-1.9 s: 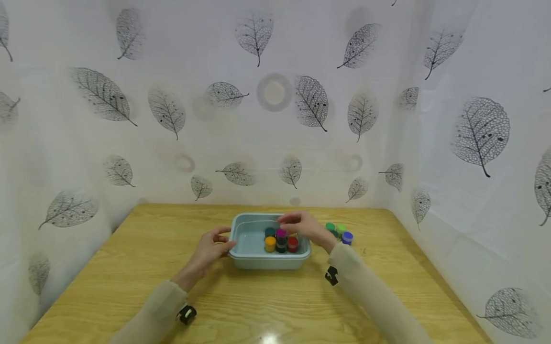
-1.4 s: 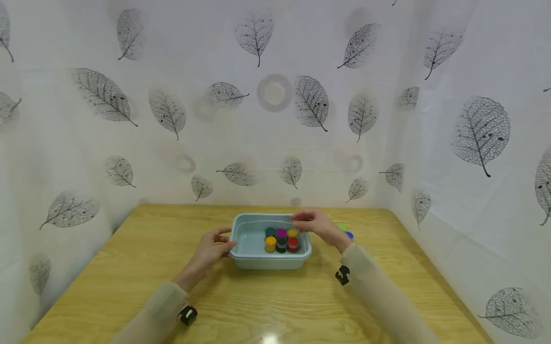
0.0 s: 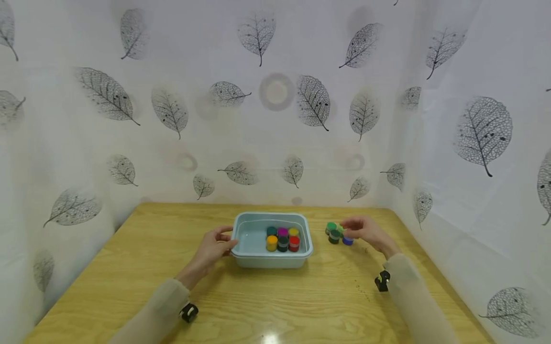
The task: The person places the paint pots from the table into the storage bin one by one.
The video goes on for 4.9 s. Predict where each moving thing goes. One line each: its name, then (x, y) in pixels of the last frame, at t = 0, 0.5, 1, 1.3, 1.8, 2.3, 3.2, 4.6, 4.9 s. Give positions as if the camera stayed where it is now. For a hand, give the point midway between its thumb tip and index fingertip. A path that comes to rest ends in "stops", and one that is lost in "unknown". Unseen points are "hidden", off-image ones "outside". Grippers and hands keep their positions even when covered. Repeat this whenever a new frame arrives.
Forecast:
blue paint pot: (348, 240) (348, 239) (348, 238) (348, 239) (348, 241) (346, 239) (334, 230) (296, 222) (289, 223)
right hand: (343, 230) (346, 232) (347, 237) (346, 238) (346, 241) (344, 240) (333, 230) (293, 221) (284, 223)

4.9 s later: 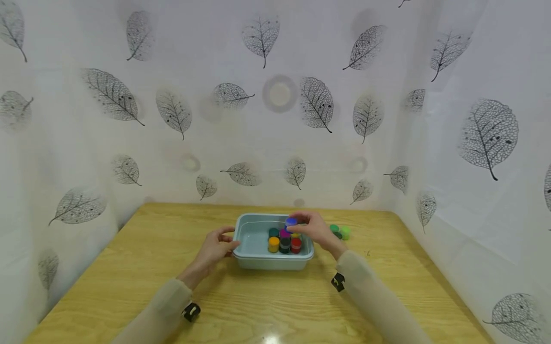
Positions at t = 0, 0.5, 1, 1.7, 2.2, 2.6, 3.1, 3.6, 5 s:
blue paint pot: (291, 225) (281, 226) (272, 230) (266, 233) stops
right hand: (287, 224) (276, 226) (269, 230) (262, 232) (262, 237) (263, 238) (264, 235) (266, 230) (300, 220)

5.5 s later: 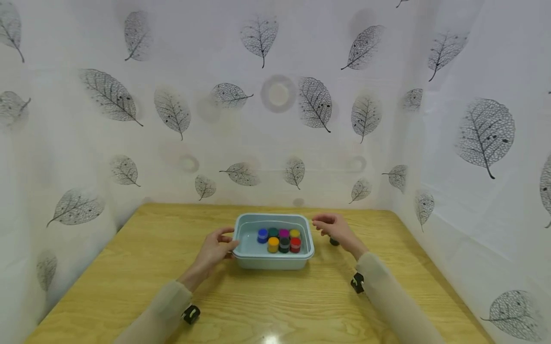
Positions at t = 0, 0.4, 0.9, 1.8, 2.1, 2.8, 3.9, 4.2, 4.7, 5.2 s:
dark green paint pot: (334, 242) (334, 242) (335, 239) (333, 241) (332, 242) (322, 231) (294, 225) (284, 226) (269, 233) (267, 234)
right hand: (313, 221) (322, 223) (332, 227) (330, 238) (330, 242) (319, 231) (290, 225) (279, 227) (265, 234) (262, 235)

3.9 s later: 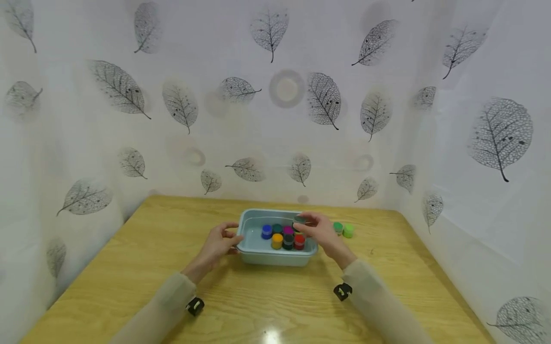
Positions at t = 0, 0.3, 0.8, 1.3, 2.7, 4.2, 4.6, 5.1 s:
dark green paint pot: (300, 223) (289, 224) (274, 230) (272, 230) (267, 239) stops
right hand: (295, 222) (284, 224) (269, 230) (267, 232) (264, 239) (269, 235) (275, 230) (290, 223)

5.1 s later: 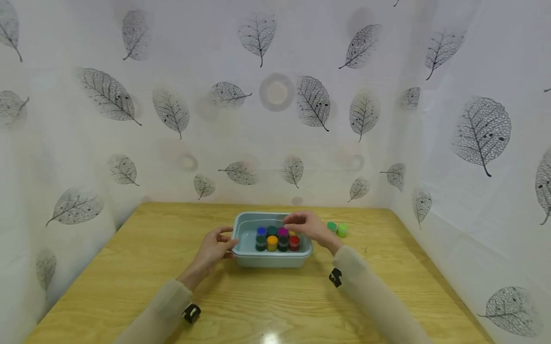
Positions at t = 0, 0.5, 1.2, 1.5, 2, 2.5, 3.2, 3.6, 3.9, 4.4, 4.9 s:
green paint pot: (331, 226) (331, 226) (331, 226) (331, 226) (331, 226) (330, 228) (326, 221) (317, 217) (310, 217) (300, 219) (287, 221)
right hand: (284, 224) (297, 220) (314, 220) (323, 218) (331, 221) (329, 225) (325, 219) (315, 215) (306, 216) (295, 218) (283, 221)

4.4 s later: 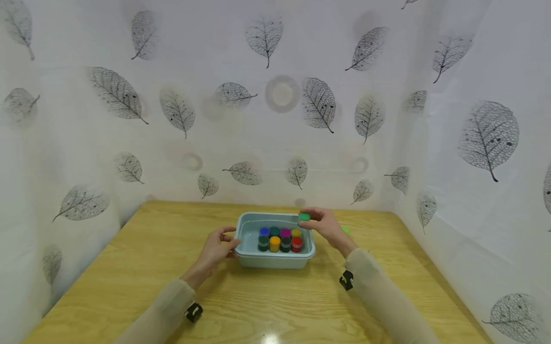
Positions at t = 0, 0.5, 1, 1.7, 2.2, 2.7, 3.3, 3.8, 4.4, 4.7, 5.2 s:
green paint pot: (304, 220) (291, 222) (278, 227) (265, 229) (257, 232) stops
right hand: (299, 219) (287, 222) (274, 225) (260, 228) (253, 230) (250, 231) (250, 234) (252, 234) (253, 232) (254, 230) (262, 229)

